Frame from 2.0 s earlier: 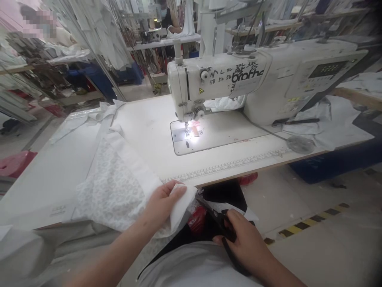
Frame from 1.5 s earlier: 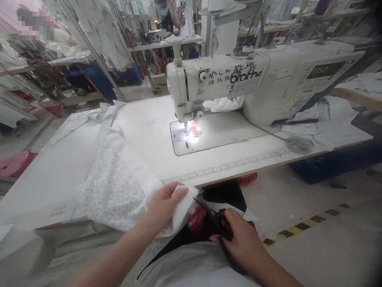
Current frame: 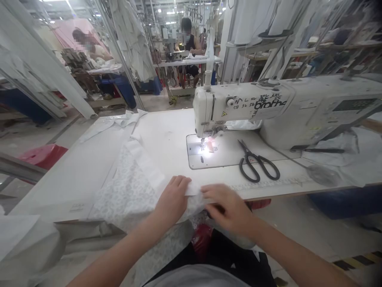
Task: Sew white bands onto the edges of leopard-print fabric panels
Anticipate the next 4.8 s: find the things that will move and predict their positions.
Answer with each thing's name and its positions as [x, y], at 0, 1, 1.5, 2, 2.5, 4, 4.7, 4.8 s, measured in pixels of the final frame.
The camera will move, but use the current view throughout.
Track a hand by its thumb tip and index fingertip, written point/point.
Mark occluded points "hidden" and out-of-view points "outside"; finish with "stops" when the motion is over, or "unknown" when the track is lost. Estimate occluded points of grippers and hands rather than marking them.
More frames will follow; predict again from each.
leopard-print panel with white trim: [133, 191] [151, 210] [151, 230] [168, 277] hidden hidden hidden hidden
leopard-print panel with label: hidden hidden hidden hidden [164, 272] [155, 193] [183, 178] [185, 182]
white fabric band: [239, 238] [239, 238] [239, 238] [239, 238] [239, 238] hidden [222, 224] [222, 225]
left hand: [180, 193]/[192, 184] [217, 243]/[214, 241] [201, 249]/[199, 260] [199, 273]/[206, 261] outside [168, 149]/[166, 136] [198, 172]/[199, 158] [189, 169]/[187, 156]
right hand: [207, 203]/[200, 200] [209, 239]/[213, 227] [206, 215]/[216, 234] [216, 251]/[201, 257] [217, 253]/[216, 258] [184, 245]/[184, 249] [231, 230]/[224, 218] [238, 235]/[235, 232]

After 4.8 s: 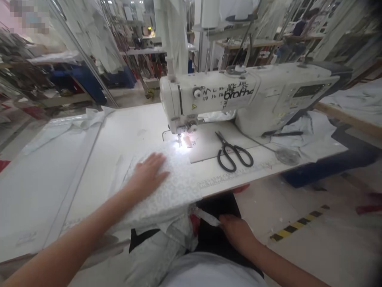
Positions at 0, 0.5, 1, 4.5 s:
leopard-print panel with label: [160, 187] [147, 206] [147, 206] [153, 180]
white fabric band: [208, 218] [213, 249] [176, 215] [183, 181]
left hand: [166, 171]/[164, 156] [202, 224]/[208, 204] [173, 202]/[179, 208] [177, 160]/[180, 151]
right hand: [222, 226]/[219, 223] [222, 259]/[223, 264] [189, 247]/[184, 244] unknown

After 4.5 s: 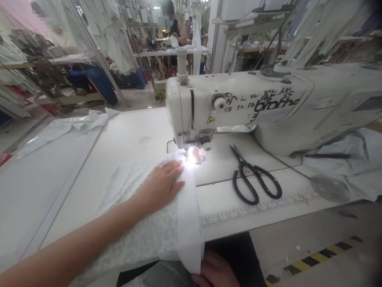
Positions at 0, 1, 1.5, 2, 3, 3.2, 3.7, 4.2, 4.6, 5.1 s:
leopard-print panel with label: [149, 211] [161, 220] [154, 230] [141, 213] [137, 195] [135, 182] [143, 214] [144, 219] stops
white fabric band: [189, 211] [194, 214] [191, 225] [189, 224] [184, 187] [185, 179] [192, 193] [193, 196] stops
left hand: [183, 180]/[187, 167] [168, 197]/[169, 178] [177, 206]/[179, 184] [182, 208]/[183, 182] [172, 145]/[173, 139] [180, 238]/[192, 203] [194, 277]/[209, 270] outside outside outside

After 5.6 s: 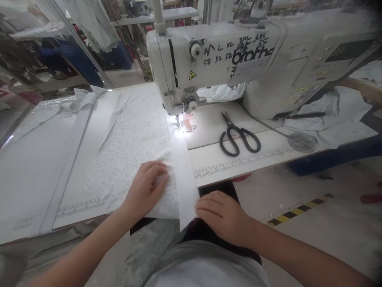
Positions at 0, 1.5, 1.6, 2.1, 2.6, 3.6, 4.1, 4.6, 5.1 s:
leopard-print panel with label: [137, 155] [134, 139] [134, 137] [131, 131] [130, 129] [133, 131] [109, 145] [83, 149] [93, 135]
white fabric band: [181, 155] [167, 125] [167, 123] [163, 116] [165, 118] [161, 108] [140, 122] [99, 174] [80, 159]
left hand: [167, 179]/[168, 178] [169, 135]/[169, 125] [169, 131]/[166, 123] [170, 141]/[179, 138] [170, 143]/[178, 137] [163, 119]/[169, 117] [139, 135]/[138, 137] unknown
right hand: [201, 214]/[196, 216] [181, 139]/[179, 147] [180, 135]/[178, 143] [181, 137]/[174, 139] [181, 139]/[177, 139] [184, 136]/[183, 135] [167, 147]/[161, 144] [126, 203]/[128, 170] [177, 157]/[174, 143]

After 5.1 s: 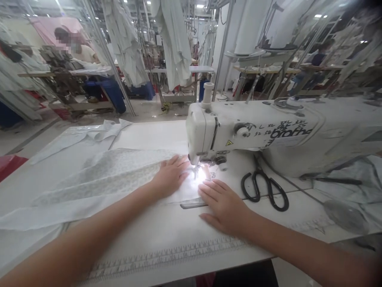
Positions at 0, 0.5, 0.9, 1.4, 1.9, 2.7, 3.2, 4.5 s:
black scissors: [261, 175] [261, 175] [261, 175] [261, 175] [261, 175] [269, 194] [275, 208] [234, 253]
leopard-print panel with label: [116, 177] [127, 173] [132, 172] [134, 172] [131, 170] hidden hidden [95, 217]
white fabric band: [95, 207] [113, 198] [114, 197] [119, 194] [106, 194] hidden hidden [65, 262]
left hand: [187, 174]/[188, 171] [193, 182]/[198, 180] [191, 184]/[199, 177] [191, 183]/[199, 176] [191, 192]/[201, 187] unknown
right hand: [200, 215]/[197, 193] [205, 207]/[202, 187] [203, 204]/[201, 183] [203, 205]/[200, 181] [205, 211]/[201, 186] unknown

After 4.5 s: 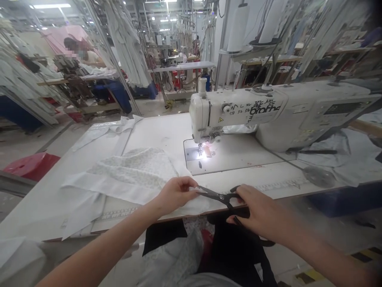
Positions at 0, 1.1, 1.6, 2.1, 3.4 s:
black scissors: [227, 199] [260, 155] stops
leopard-print panel with label: [134, 169] [135, 169] [145, 187] hidden outside
white fabric band: [122, 190] [119, 189] [124, 215] hidden outside
left hand: [200, 193]/[196, 191] [180, 200]/[191, 187] [203, 225]/[225, 227] unknown
right hand: [229, 216]/[241, 207] [222, 189]/[220, 181] [221, 233]/[225, 231] unknown

